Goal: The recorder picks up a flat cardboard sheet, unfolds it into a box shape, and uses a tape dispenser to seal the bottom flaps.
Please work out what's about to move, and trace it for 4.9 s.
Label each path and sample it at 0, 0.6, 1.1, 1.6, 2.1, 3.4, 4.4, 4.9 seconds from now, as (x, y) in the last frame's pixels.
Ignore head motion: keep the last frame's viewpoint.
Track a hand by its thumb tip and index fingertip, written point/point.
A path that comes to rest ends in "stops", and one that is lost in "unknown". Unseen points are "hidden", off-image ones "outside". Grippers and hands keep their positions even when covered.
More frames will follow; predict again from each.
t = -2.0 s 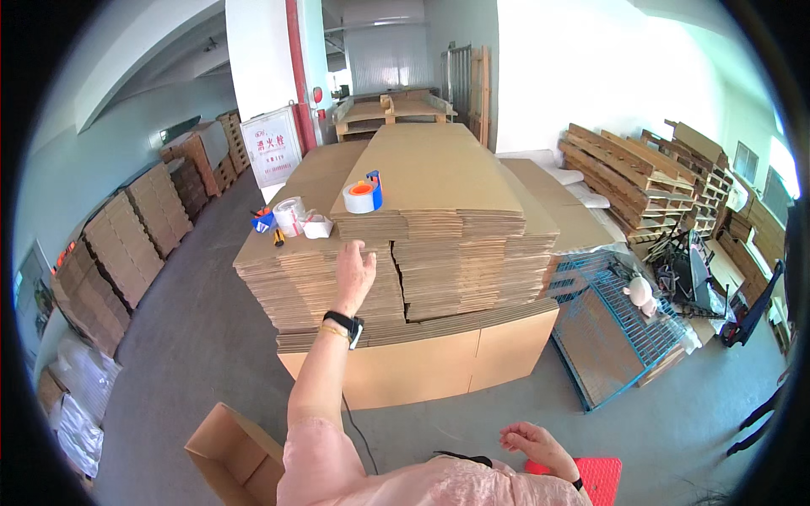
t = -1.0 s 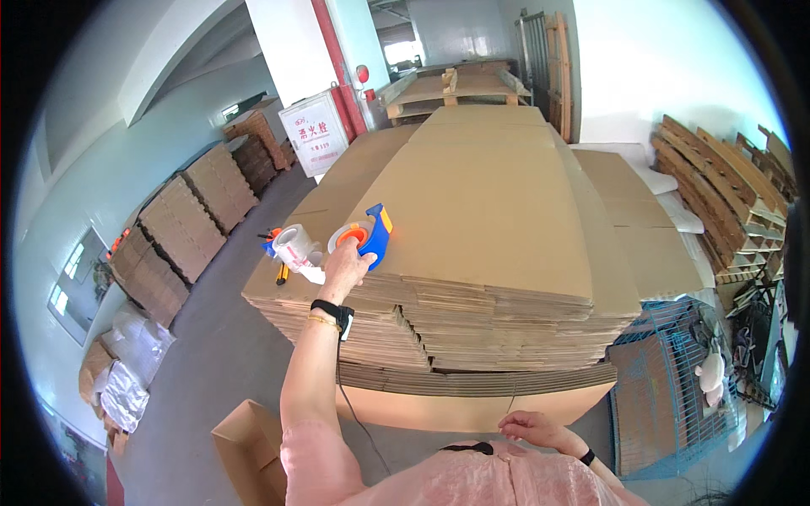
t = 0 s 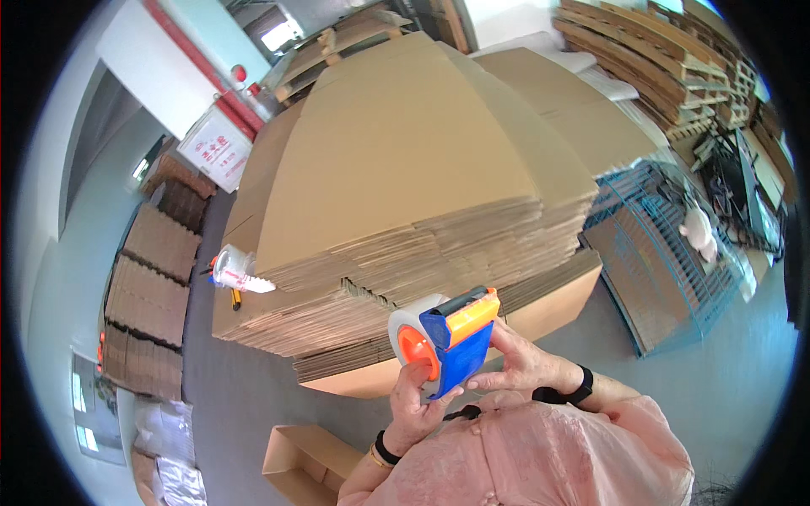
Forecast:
blue and orange tape dispenser: (443, 336) (519, 387) (654, 308) (696, 282) (694, 287) (699, 280) stops
left hand: (460, 387)/(431, 363) (502, 420)/(488, 397) (524, 381)/(512, 349) (555, 313)/(535, 295) (552, 284)/(535, 267) (280, 318)/(276, 319) (260, 274)/(255, 273) (263, 277)/(255, 275)
right hand: (470, 386)/(459, 322) (516, 428)/(505, 399) (638, 343)/(640, 329) (684, 299)/(691, 298) (683, 303)/(688, 300) (592, 202)/(590, 185) (518, 181)/(526, 159) (517, 184)/(526, 160)

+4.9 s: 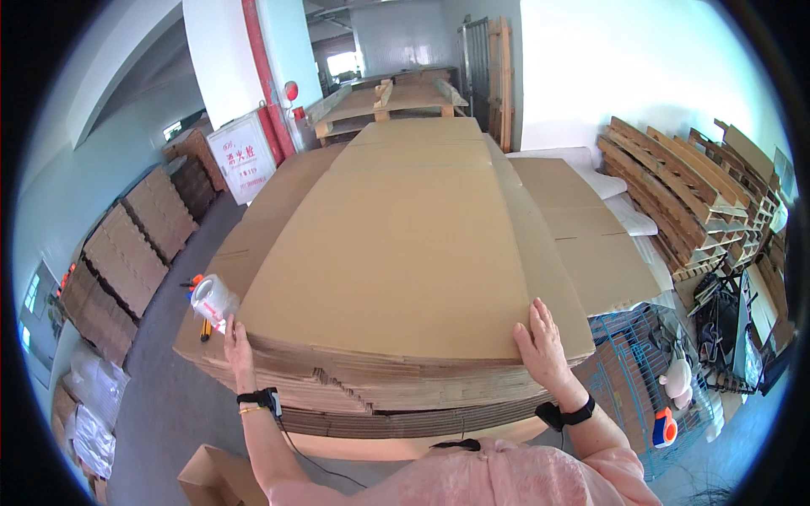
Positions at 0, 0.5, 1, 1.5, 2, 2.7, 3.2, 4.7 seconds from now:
long flattened cardboard box: (402, 218) (388, 228) (389, 229) (389, 216) (398, 201) (402, 197) (397, 215) (350, 211)
left hand: (238, 323)/(231, 316) (236, 316)/(233, 312) (232, 309)/(234, 309) (215, 284)/(217, 281) (227, 287)/(227, 291) (212, 284)/(220, 290) (240, 326)/(237, 306) (264, 329)/(253, 317)
right hand: (518, 330)/(534, 306) (528, 329)/(542, 302) (540, 318)/(541, 301) (558, 289)/(548, 280) (549, 283)/(540, 278) (572, 289)/(554, 288) (565, 311)/(556, 308) (303, 345)/(297, 311)

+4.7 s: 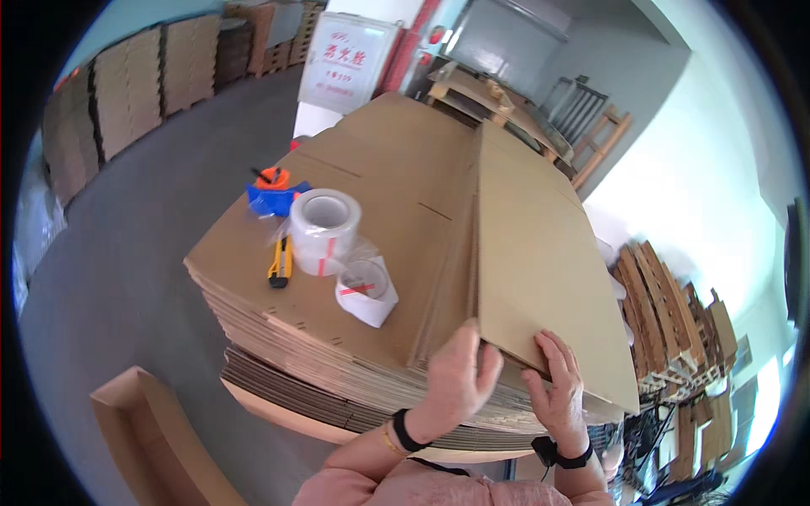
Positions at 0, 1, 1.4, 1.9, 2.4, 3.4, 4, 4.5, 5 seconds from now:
long flattened cardboard box: (538, 234) (526, 213) (547, 217) (552, 218) (544, 226) (557, 274) stops
left hand: (484, 343)/(479, 324) (527, 362)/(516, 332) (514, 360)/(515, 330) (510, 352)/(501, 348) (508, 356)/(499, 354) (535, 401)/(547, 380) (546, 384)/(569, 357) (553, 397)/(572, 368) (547, 402)/(561, 368)
right hand: (528, 375)/(543, 340) (571, 353)/(559, 314) (621, 316)/(620, 295) (646, 310)/(653, 294) (620, 347)/(611, 327) (620, 485)/(620, 480) outside (613, 502)/(610, 499) (617, 457)/(611, 452)

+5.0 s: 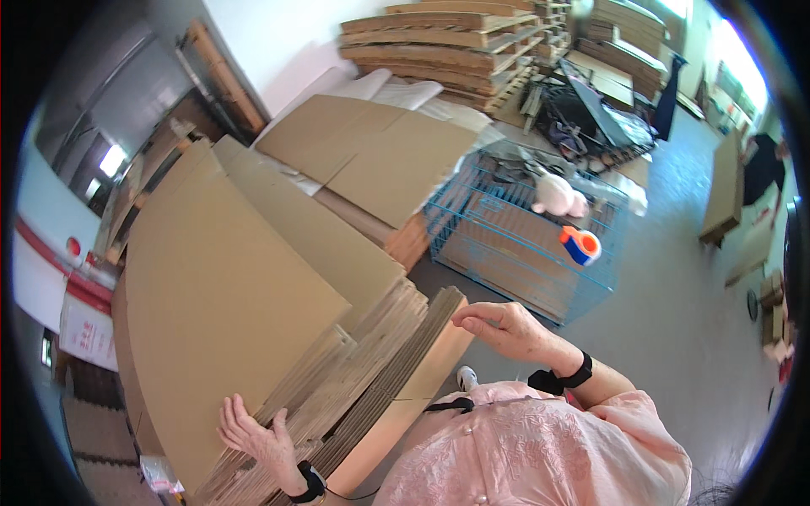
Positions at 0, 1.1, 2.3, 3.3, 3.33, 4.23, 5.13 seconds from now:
left hand: (281, 409)/(231, 398) (324, 375)/(284, 382) (370, 354)/(311, 359) (374, 323)/(315, 332) (380, 325)/(319, 333) (481, 417)/(471, 429) (505, 413)/(504, 417)
right hand: (467, 327)/(457, 320) (404, 268)/(390, 268) (410, 199)/(410, 205) (392, 191)/(390, 195) (389, 192)/(388, 197) (405, 255)/(405, 269) (433, 337)/(437, 339)

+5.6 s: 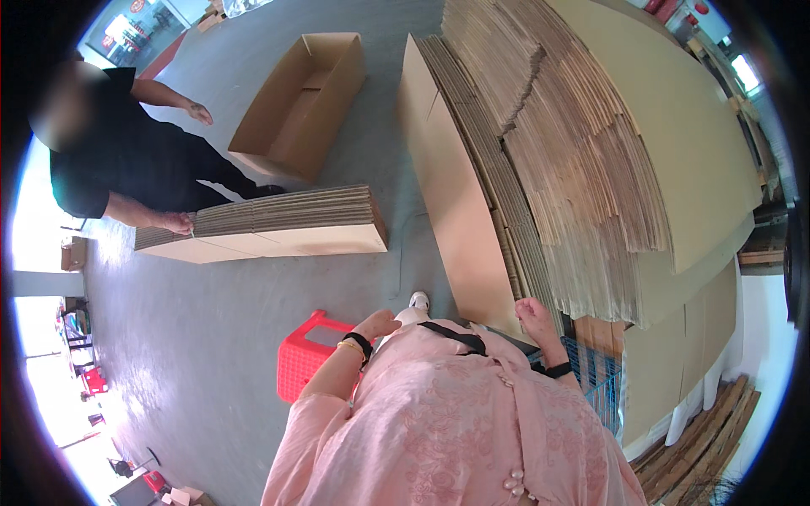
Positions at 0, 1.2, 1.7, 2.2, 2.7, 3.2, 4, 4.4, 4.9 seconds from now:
left hand: (401, 323)/(392, 323) (351, 381)/(350, 377) (366, 386)/(364, 388) (371, 393)/(368, 395) (361, 385)/(357, 383) (317, 410)/(320, 411) (306, 425)/(308, 425) (298, 412)/(299, 412) (294, 390)/(294, 392)
right hand: (519, 306)/(517, 305) (491, 275)/(500, 257) (481, 286)/(487, 264) (496, 279)/(504, 255) (493, 308)/(500, 290) (449, 371)/(452, 372) (406, 397)/(408, 393) (409, 391)/(411, 388) (399, 399)/(400, 400)

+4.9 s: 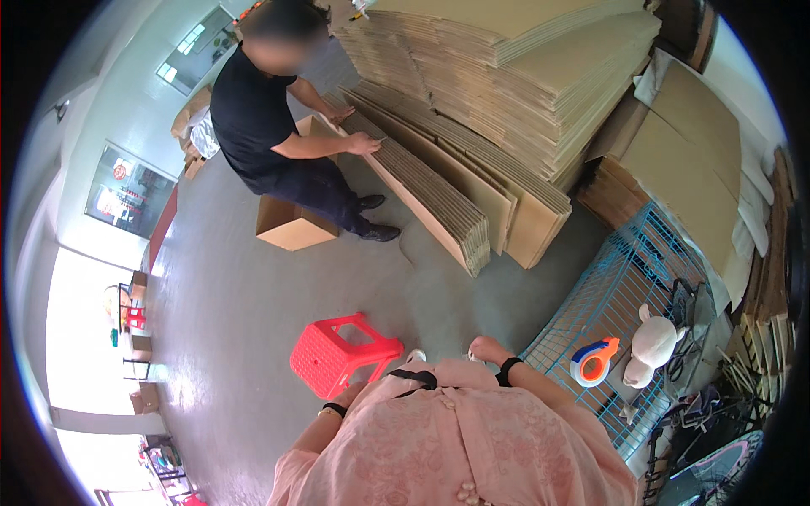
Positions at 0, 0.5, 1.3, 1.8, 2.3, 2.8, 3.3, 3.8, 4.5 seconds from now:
left hand: (368, 386)/(371, 390) (382, 381)/(380, 382) (353, 391)/(351, 392) (351, 390)/(351, 388) (358, 382)/(360, 378) (360, 379)/(364, 374) (368, 379)/(373, 372) stops
right hand: (470, 348)/(472, 351) (485, 351)/(491, 352) (451, 371)/(457, 369) (453, 380)/(459, 381) (466, 383)/(473, 388) (474, 397)/(480, 397) (478, 398)/(482, 397) (490, 395)/(493, 390) (481, 403)/(487, 403)

